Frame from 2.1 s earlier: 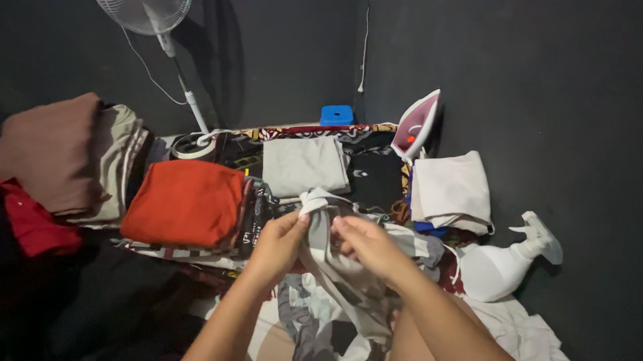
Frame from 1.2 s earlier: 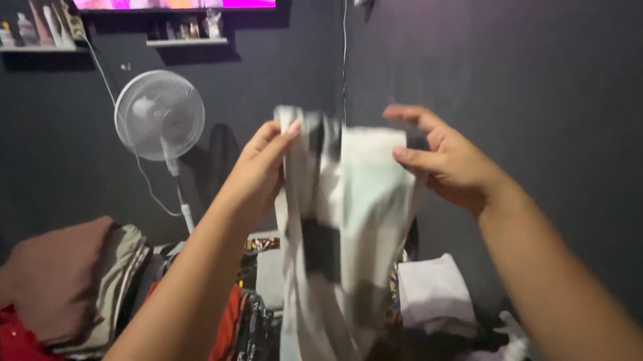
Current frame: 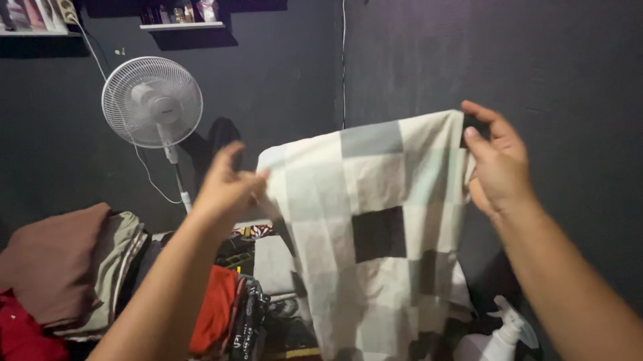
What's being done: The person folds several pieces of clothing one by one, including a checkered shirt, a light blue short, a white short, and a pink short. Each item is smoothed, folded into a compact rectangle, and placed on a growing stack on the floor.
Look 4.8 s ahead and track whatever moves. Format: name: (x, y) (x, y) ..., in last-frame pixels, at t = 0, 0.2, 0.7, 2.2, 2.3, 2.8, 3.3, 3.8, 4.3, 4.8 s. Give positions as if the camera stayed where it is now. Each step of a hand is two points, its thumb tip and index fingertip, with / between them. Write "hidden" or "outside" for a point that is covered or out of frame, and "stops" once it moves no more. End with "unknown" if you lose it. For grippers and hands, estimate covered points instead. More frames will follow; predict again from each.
grey and white checkered cloth: (372, 246) (354, 248) (357, 255) (361, 231) (365, 237) (320, 155) (332, 284) outside (336, 343) (340, 339)
left hand: (264, 164)/(239, 141) (242, 143)/(225, 112) (235, 155)/(245, 133) (217, 134)/(212, 124) (227, 141)/(226, 127) (220, 97)/(217, 70) (230, 337)/(236, 323) (254, 345)/(250, 340) outside/(324, 322) outside
right hand: (470, 124)/(462, 106) (455, 130)/(450, 116) (457, 149)/(439, 121) (511, 99)/(503, 99) (498, 95)/(490, 97) (411, 73)/(405, 70) (461, 279)/(452, 290) (431, 311)/(429, 321) (355, 350)/(355, 315) outside/(352, 353)

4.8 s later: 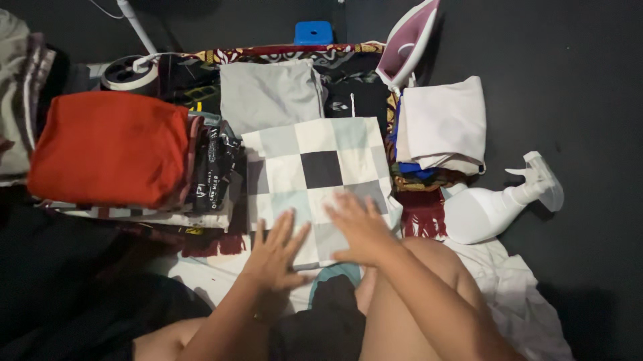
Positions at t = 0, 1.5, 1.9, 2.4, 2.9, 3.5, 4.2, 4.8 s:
grey and white checkered cloth: (318, 191) (308, 187) (311, 224) (315, 230) (313, 224) (328, 216) (304, 176) (304, 176)
left hand: (309, 270)/(303, 220) (233, 130)/(236, 122) (231, 257)/(243, 238) (317, 245)/(308, 208) (306, 257)/(294, 210) (270, 197)/(278, 187) (303, 242)/(299, 197) (321, 255)/(319, 220)
right hand: (333, 256)/(330, 203) (367, 142)/(370, 129) (388, 250)/(357, 217) (317, 239)/(313, 203) (309, 255)/(318, 200) (373, 198)/(382, 187) (344, 211)/(346, 204) (344, 212)/(354, 197)

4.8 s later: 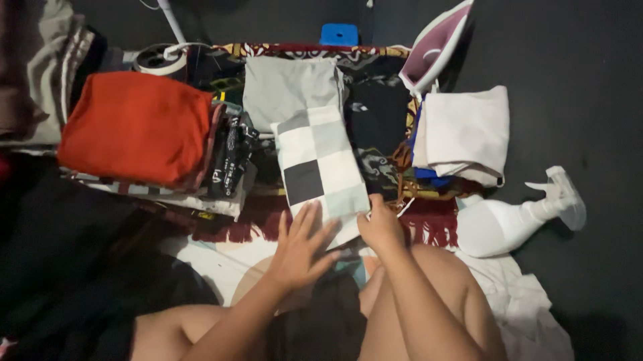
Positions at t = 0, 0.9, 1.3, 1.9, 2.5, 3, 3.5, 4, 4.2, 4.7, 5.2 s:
grey and white checkered cloth: (320, 175) (316, 176) (313, 178) (326, 184) (319, 209) (323, 210) (319, 223) (320, 223) (320, 226) (324, 223) (323, 203)
left hand: (334, 255)/(333, 220) (288, 122)/(283, 106) (322, 217)/(308, 188) (305, 250)/(310, 226) (292, 243)/(288, 231) (306, 248)/(298, 224) (299, 225)/(269, 204) (319, 230)/(306, 206) (320, 231)/(303, 207) (299, 233)/(274, 222) (289, 206)/(283, 200)
right hand: (358, 213)/(369, 199) (348, 201)/(362, 174) (332, 224)/(339, 188) (364, 224)/(376, 187) (366, 246)/(362, 193) (346, 219)/(349, 206) (344, 206)/(357, 207) (319, 221)/(322, 197) (322, 223)/(328, 198) (346, 211)/(371, 201) (340, 202)/(346, 187)

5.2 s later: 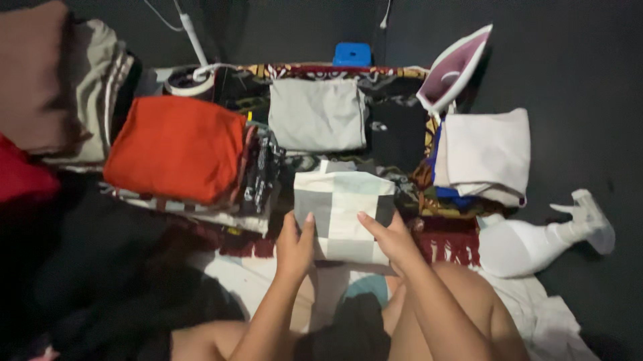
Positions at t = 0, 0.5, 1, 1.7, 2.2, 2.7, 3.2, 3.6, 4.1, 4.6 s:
grey and white checkered cloth: (344, 216) (318, 111) (309, 109) (313, 113) (316, 102) (329, 129) stops
left hand: (311, 218)/(304, 212) (303, 124)/(280, 104) (308, 109)/(295, 94) (300, 108)/(284, 96) (310, 114)/(294, 87) (221, 202)/(201, 165) outside outside outside outside
right hand: (361, 215)/(367, 200) (342, 100)/(353, 100) (321, 111)/(331, 87) (324, 112)/(337, 95) (327, 111)/(340, 86) (248, 193)/(243, 146) outside outside outside outside

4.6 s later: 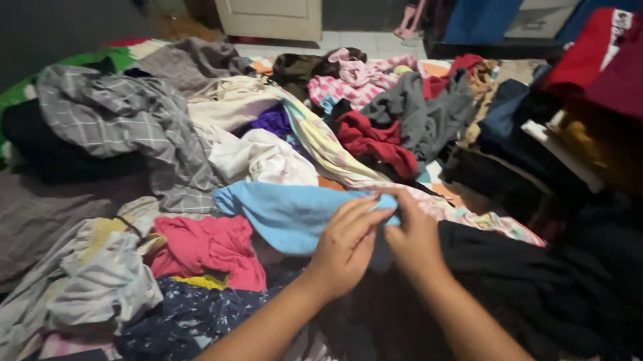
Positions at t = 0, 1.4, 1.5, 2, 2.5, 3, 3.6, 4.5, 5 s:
light blue shorts: (296, 214) outside outside outside outside outside outside outside outside
left hand: (371, 233)/(385, 210) outside outside outside outside outside outside outside unknown

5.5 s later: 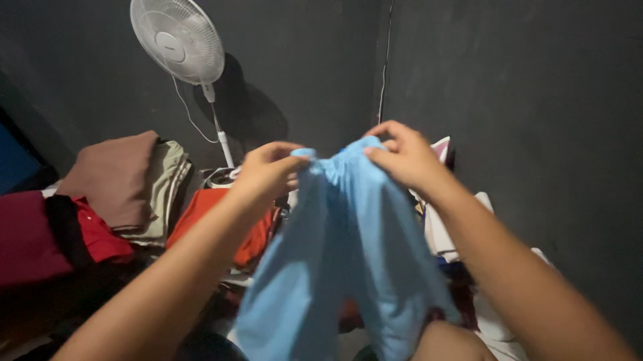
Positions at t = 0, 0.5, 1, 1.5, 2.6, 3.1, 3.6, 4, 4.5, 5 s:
light blue shorts: (342, 246) (352, 178) (357, 250) (372, 147) (358, 273) (361, 273) (373, 324) (358, 318) (364, 313) (292, 253)
left hand: (306, 157)/(306, 152) (324, 160)/(288, 101) (314, 171)/(313, 166) (307, 155)/(311, 149) (332, 342)/(336, 307) (329, 330)/(340, 309) (329, 310)/(323, 308) (316, 311)/(300, 311) (325, 309)/(307, 277) (219, 252)/(217, 235)
right hand: (365, 149)/(365, 138) (381, 125)/(374, 88) (434, 155)/(416, 132) (439, 136)/(431, 125) (389, 332)/(394, 318) (399, 315)/(391, 307) (415, 306)/(412, 298) (395, 301)/(413, 294) (404, 292)/(402, 287) (347, 255)/(347, 251)

